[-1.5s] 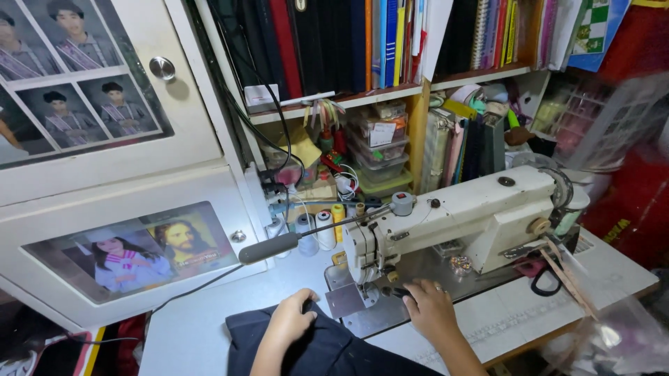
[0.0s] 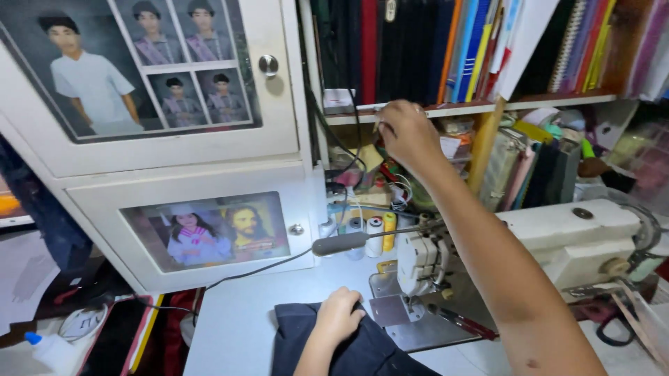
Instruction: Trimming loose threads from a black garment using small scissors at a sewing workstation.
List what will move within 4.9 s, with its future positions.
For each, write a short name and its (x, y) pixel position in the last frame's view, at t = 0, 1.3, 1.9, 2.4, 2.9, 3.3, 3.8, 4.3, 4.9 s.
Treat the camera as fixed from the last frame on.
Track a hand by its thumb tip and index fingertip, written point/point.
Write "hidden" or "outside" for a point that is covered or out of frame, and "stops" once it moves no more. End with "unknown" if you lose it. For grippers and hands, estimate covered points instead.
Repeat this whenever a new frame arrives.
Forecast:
black garment: (350, 350) (366, 369) stops
small white folded label: hidden (405, 72) (346, 287) (345, 287) (344, 292) (347, 292) (341, 290) (340, 291) (340, 296)
left hand: (363, 311)/(359, 303) (338, 286)/(339, 277) (330, 280)/(336, 279) (341, 287)/(340, 278) (339, 285)/(337, 294) (344, 292)/(335, 288) (339, 292)/(337, 282) (339, 298)/(335, 280) (334, 299)/(339, 288)
right hand: (382, 128)/(376, 119) (424, 86)/(423, 85) (358, 289)/(354, 285) (354, 289)/(348, 280) (355, 284)/(345, 282) (358, 282)/(348, 281) (354, 287)/(349, 280) (352, 289)/(347, 282) (350, 296)/(344, 285)

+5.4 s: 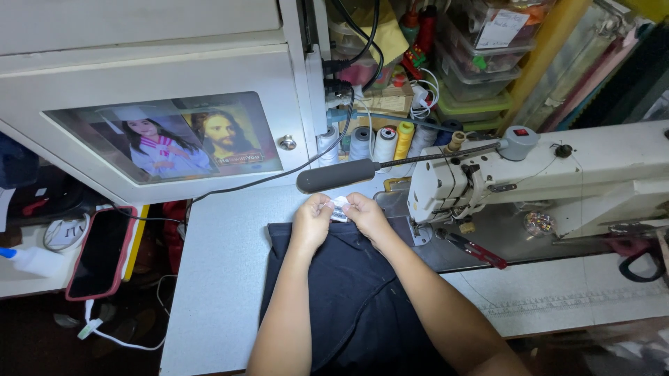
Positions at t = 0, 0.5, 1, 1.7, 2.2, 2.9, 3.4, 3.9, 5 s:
black garment: (351, 303) (355, 313) (373, 321) (349, 309) (339, 296) (338, 300) (339, 301) (344, 305) (345, 305)
red-handled thread snips: (474, 248) (474, 248) (460, 251) (361, 227) (348, 218) (355, 226) (350, 224) (352, 225) hidden
small white folded label: (339, 208) (302, 202) stops
left hand: (329, 204)/(333, 202) (297, 201)/(289, 194) (351, 218)/(344, 214) (322, 229)/(329, 208) (318, 225)/(323, 202) (325, 240)/(327, 200) (325, 245)/(327, 192) (328, 243)/(336, 212) (337, 234)/(342, 227)
right hand: (346, 204)/(341, 205) (358, 239)/(352, 233) (462, 259)/(462, 243) (343, 236)/(342, 222) (335, 230)/(338, 228) (337, 233)/(339, 228) (342, 226)/(339, 238) (347, 241)/(344, 241) (358, 226)/(353, 221)

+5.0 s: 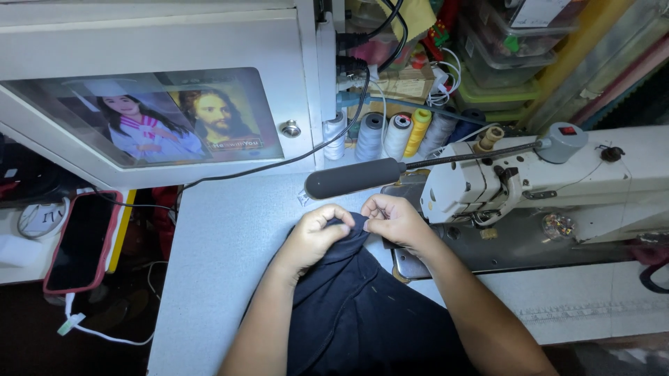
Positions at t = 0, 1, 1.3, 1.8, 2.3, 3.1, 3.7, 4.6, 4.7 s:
left hand: (343, 232)/(350, 225) (341, 228)/(336, 207) (343, 230)/(337, 209) (342, 229)/(336, 208) (341, 229)/(336, 208) (339, 229)/(334, 205) (339, 223)/(334, 205) (337, 228)/(333, 212) (335, 227)/(331, 211)
right hand: (367, 224)/(361, 218) (359, 228)/(338, 241) (357, 227)/(337, 242) (358, 226)/(337, 242) (357, 226)/(337, 240) (357, 228)/(337, 240) (358, 230)/(336, 241) (349, 230)/(341, 246) (349, 230)/(341, 247)

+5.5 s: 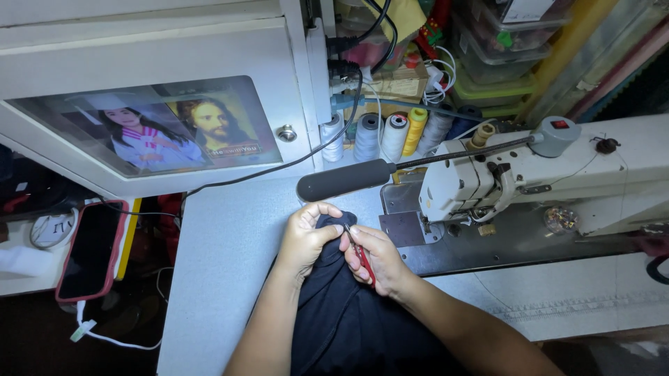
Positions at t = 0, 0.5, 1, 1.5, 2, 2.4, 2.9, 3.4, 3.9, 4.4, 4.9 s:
red-handled thread snips: (363, 258) (366, 255) (367, 257) (368, 257) (368, 255) (365, 255) (362, 253) (365, 255) (370, 246) stops
left hand: (340, 229)/(338, 211) (337, 224)/(332, 209) (339, 226)/(334, 211) (341, 226)/(338, 211) (342, 226)/(340, 211) (340, 226)/(340, 210) (340, 229)/(341, 212) (337, 233)/(335, 227) (333, 225)/(336, 215) (343, 230)/(342, 216) (342, 224)/(350, 218)
right hand: (352, 228)/(340, 244) (358, 223)/(342, 242) (358, 225)/(341, 242) (359, 224)/(341, 242) (358, 224)/(341, 242) (357, 223)/(340, 240) (356, 226)/(341, 241) (352, 227)/(344, 244) (361, 215)/(345, 236) (369, 215)/(350, 243) (367, 215)/(358, 240)

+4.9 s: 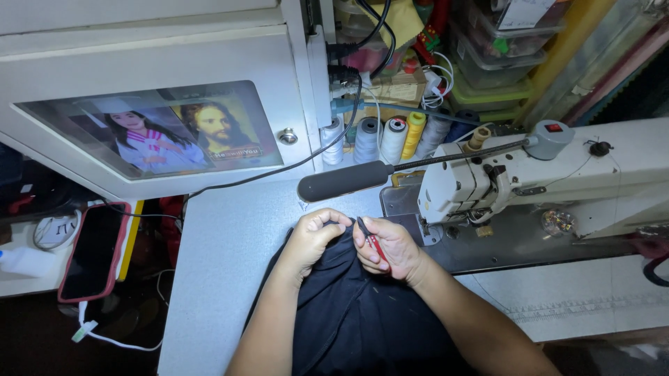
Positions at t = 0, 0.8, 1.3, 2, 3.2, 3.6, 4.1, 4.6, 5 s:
red-handled thread snips: (373, 243) (362, 233) (363, 232) (362, 232) (363, 252) (369, 249) (360, 239) stops
left hand: (343, 226)/(350, 220) (345, 229)/(352, 222) (343, 226)/(348, 222) (345, 227)/(348, 225) (335, 237)/(337, 219) (331, 230)/(342, 223) (342, 237)/(338, 216) (339, 240)/(349, 228) (345, 241)/(347, 226)
right hand: (368, 217)/(358, 241) (351, 236)/(353, 228) (352, 234)/(356, 223) (351, 234)/(355, 220) (345, 253)/(337, 237) (353, 250)/(346, 243) (367, 245)/(349, 239) (369, 246)/(356, 249) (370, 251)/(356, 253)

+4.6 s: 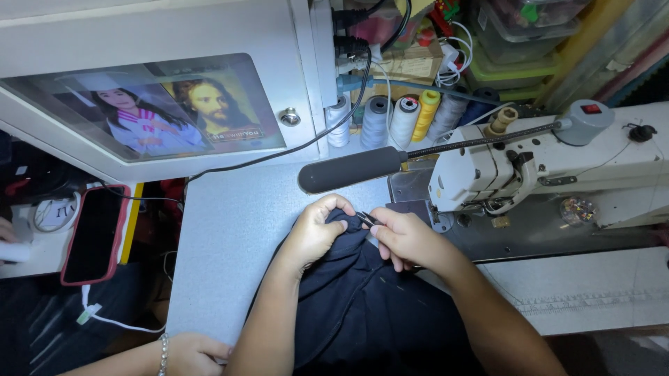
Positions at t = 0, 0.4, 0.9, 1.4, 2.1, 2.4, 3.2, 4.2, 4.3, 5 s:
red-handled thread snips: (370, 221) (370, 226) (368, 224) (368, 222) (365, 222) (361, 221) (370, 232) (376, 237) (381, 239) (384, 242)
left hand: (345, 224)/(355, 213) (350, 226)/(353, 211) (348, 223)/(351, 209) (347, 222)/(353, 210) (346, 223)/(351, 209) (345, 224)/(350, 208) (344, 217)/(344, 200) (346, 220)/(351, 205) stops
right hand: (375, 232)/(362, 234) (377, 236)/(362, 238) (373, 233)/(359, 234) (372, 232)/(361, 239) (368, 229)/(357, 237) (368, 226)/(365, 231) (362, 215)/(354, 223) (360, 214)/(360, 233) (362, 213)/(362, 232) (366, 215)/(360, 237)

